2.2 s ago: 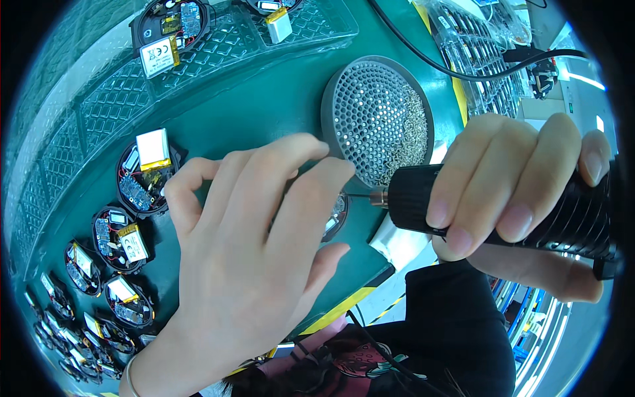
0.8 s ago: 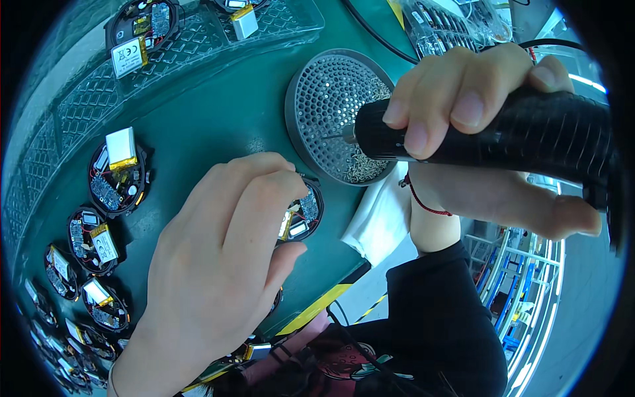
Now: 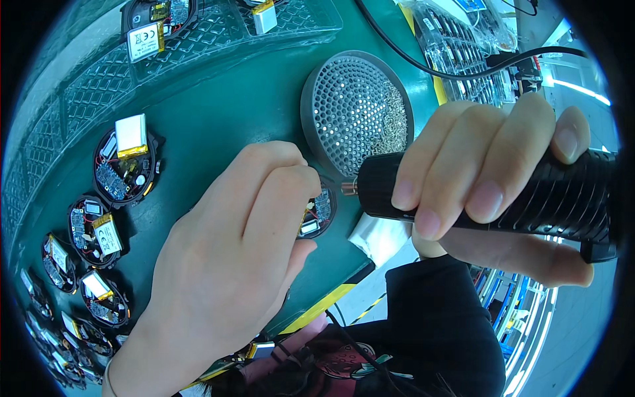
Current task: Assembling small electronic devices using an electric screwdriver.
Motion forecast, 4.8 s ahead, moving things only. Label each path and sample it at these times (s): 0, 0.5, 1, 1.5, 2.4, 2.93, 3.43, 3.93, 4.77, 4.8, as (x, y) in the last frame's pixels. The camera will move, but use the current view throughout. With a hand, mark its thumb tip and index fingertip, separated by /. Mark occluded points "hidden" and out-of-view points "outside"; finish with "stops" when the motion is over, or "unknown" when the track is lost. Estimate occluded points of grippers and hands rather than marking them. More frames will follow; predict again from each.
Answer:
black electric screwdriver: (486, 194) (468, 228) (509, 134) (496, 140) (486, 169) (491, 184) (497, 189) (491, 182) (487, 201) (486, 202)
round black watch case with battery: (312, 208) (324, 211) (189, 108) (101, 42) stops
round black watch case with battery: hidden hidden hidden (224, 246) (224, 246) (224, 246) (224, 246) (224, 246) (334, 208) (333, 209)
left hand: (306, 245)/(313, 195) (300, 242)/(303, 193) (271, 241)/(300, 219) (127, 187)/(103, 174) (296, 233)/(299, 221) (281, 245)/(291, 232) (300, 251)/(314, 239) (318, 255)/(328, 241) (315, 252)/(330, 215) (314, 254)/(331, 216)
right hand: (555, 306)/(579, 152) (528, 354)/(601, 199) (585, 205)/(564, 80) (570, 250)/(564, 80) (593, 205)/(550, 109) (597, 233)/(559, 135) (602, 222)/(555, 135) (593, 187)/(549, 130) (577, 255)/(553, 165) (577, 251)/(551, 164)

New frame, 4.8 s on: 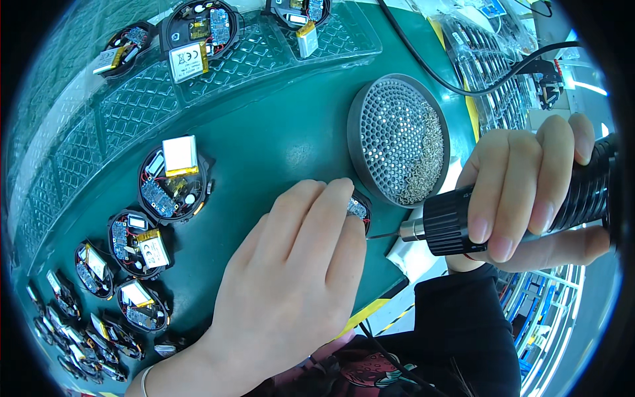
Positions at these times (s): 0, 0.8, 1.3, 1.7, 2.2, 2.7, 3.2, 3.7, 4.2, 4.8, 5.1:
black electric screwdriver: (516, 206) (508, 244) (503, 179) (529, 189) (508, 217) (512, 224) (515, 271) (529, 219) (531, 162) (519, 228) (523, 240)
round black watch case with battery: (352, 213) (361, 251) (322, 206) (312, 208) (319, 206) (337, 210) (353, 215) (332, 213) (332, 225) (332, 219) (339, 218)
left hand: (334, 261)/(351, 222) (347, 291)/(363, 270) (313, 250)/(311, 220) (305, 252)/(302, 219) (309, 248)/(334, 204) (329, 255)/(353, 212) (343, 270)/(358, 220) (327, 261)/(354, 229) (336, 265)/(339, 240) (332, 258)/(358, 213) (335, 258)/(359, 212)

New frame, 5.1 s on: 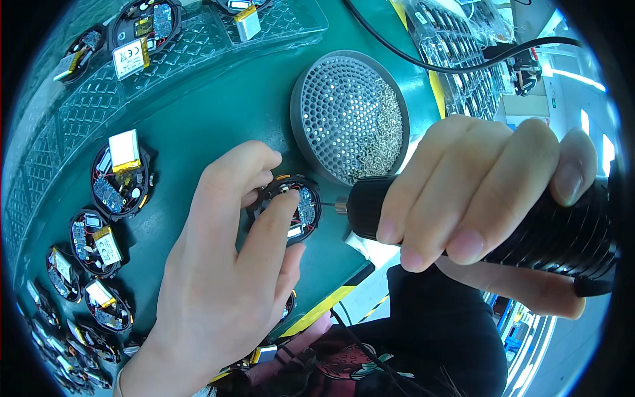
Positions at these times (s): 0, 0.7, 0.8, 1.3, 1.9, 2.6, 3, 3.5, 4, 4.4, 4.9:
black electric screwdriver: (481, 220) (472, 203) (474, 206) (472, 199) (485, 187) (483, 198) (492, 248) (486, 267) (492, 263) (479, 296) (447, 271)
round black watch case with battery: (289, 208) (296, 219) (296, 219) (296, 219) (296, 219) (296, 219) (296, 219) (296, 219) (296, 219) (311, 238) (298, 215)
left hand: (277, 250)/(293, 200) (292, 247)/(301, 220) (290, 247)/(297, 225) (289, 241)/(297, 225) (286, 239)/(298, 223) (297, 248)/(296, 238) (295, 291)/(299, 287) (305, 301)/(307, 296) (309, 298)/(310, 293) (309, 292)/(311, 242) (287, 254)/(291, 197)
right hand: (534, 319)/(574, 170) (574, 281)/(559, 148) (571, 278)/(555, 135) (571, 260)/(549, 145) (590, 237)/(562, 144) (586, 257)/(556, 166) (578, 297)/(563, 237) (570, 322)/(562, 256) (579, 309)/(567, 239) (521, 377)/(557, 311) outside/(561, 323)

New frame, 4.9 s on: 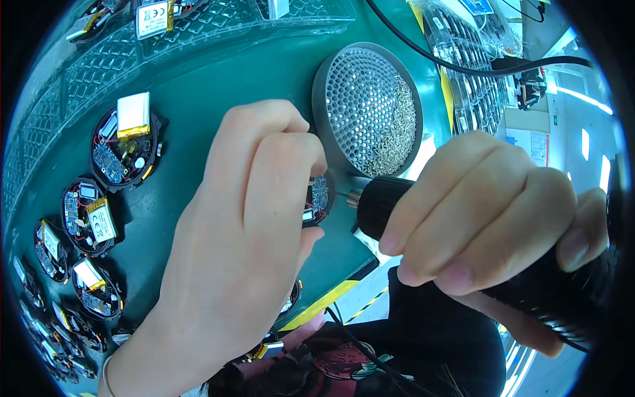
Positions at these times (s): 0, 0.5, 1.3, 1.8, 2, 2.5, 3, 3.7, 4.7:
black electric screwdriver: (486, 248) (526, 149) (512, 175) (504, 193) (503, 194) (494, 177) (512, 145) (525, 124) (520, 178)
round black watch case with battery: (313, 198) (293, 187) (297, 188) (306, 182) (324, 179) (330, 174) (321, 176) (240, 89) (240, 89)
round black watch case with battery: (292, 296) (292, 296) (292, 296) (292, 296) (292, 296) (292, 296) (292, 296) hidden (300, 184)
left hand: (305, 233)/(326, 164) (299, 232)/(306, 195) (301, 230)/(307, 182) (301, 226)/(306, 178) (308, 225)/(314, 178) (314, 219)/(316, 173) (309, 223)/(310, 175) (315, 312)/(302, 287) (286, 237)/(312, 178)

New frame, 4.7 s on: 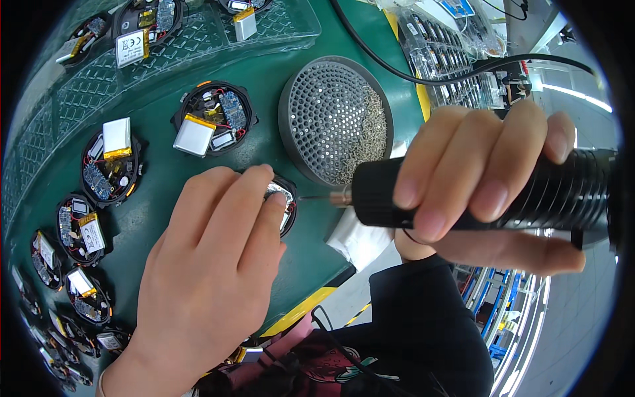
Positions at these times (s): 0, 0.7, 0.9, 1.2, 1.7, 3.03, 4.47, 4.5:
black electric screwdriver: (481, 194) (476, 244) (463, 263) (436, 245) (488, 133) (455, 220) (478, 184) (474, 190)
round black watch case with battery: (275, 204) (283, 206) (289, 203) (279, 199) (276, 213) (260, 212) (268, 213) (270, 213)
left hand: (262, 256)/(280, 203) (258, 257)/(277, 208) (260, 256)/(281, 207) (259, 254)/(279, 207) (261, 260)/(276, 224) (246, 255)/(253, 208) (251, 259)/(262, 201) (251, 259)/(262, 202)
right hand: (563, 294)/(564, 138) (523, 345)/(572, 199) (509, 366)/(571, 237) (506, 379)/(570, 242) (555, 239)/(553, 106) (539, 339)/(572, 181) (563, 266)/(567, 142) (560, 284)/(567, 145)

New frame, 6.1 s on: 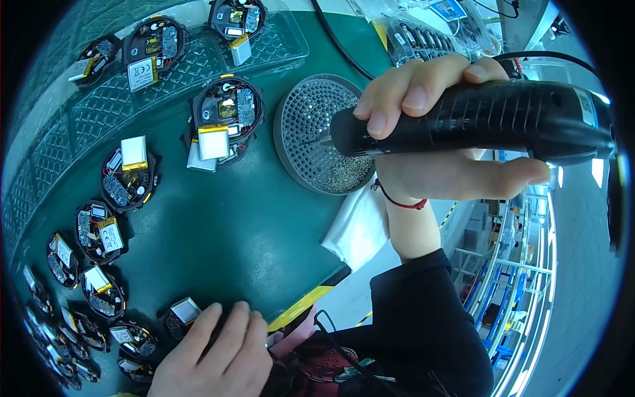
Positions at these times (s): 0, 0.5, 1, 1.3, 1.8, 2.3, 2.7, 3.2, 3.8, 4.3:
black electric screwdriver: (466, 121) (461, 134) (469, 212) (456, 222) (448, 228) (439, 235) (440, 234) (439, 223) (435, 248) (465, 153)
round black watch case with battery: hidden (272, 223) (275, 221) (282, 220) (275, 221) (270, 220) (265, 219) (258, 220) (271, 217) (282, 218)
round black watch case with battery: (185, 320) (184, 225) (177, 227) stops
left hand: (263, 349)/(258, 332) (256, 262)/(261, 228) (254, 270)/(268, 219) (258, 266)/(273, 211) (262, 265)/(267, 218) (262, 267)/(266, 221) (261, 269)/(265, 219) (259, 270)/(263, 224) (261, 262)/(273, 215) (266, 266)/(272, 225)
right hand: (535, 200)/(502, 67) (531, 233)/(508, 76) (546, 303)/(559, 174) (520, 317)/(537, 181) (512, 327)/(540, 192) (504, 343)/(543, 208) (509, 338)/(529, 198) (520, 328)/(534, 191) (493, 356)/(522, 234) (543, 264)/(534, 86)

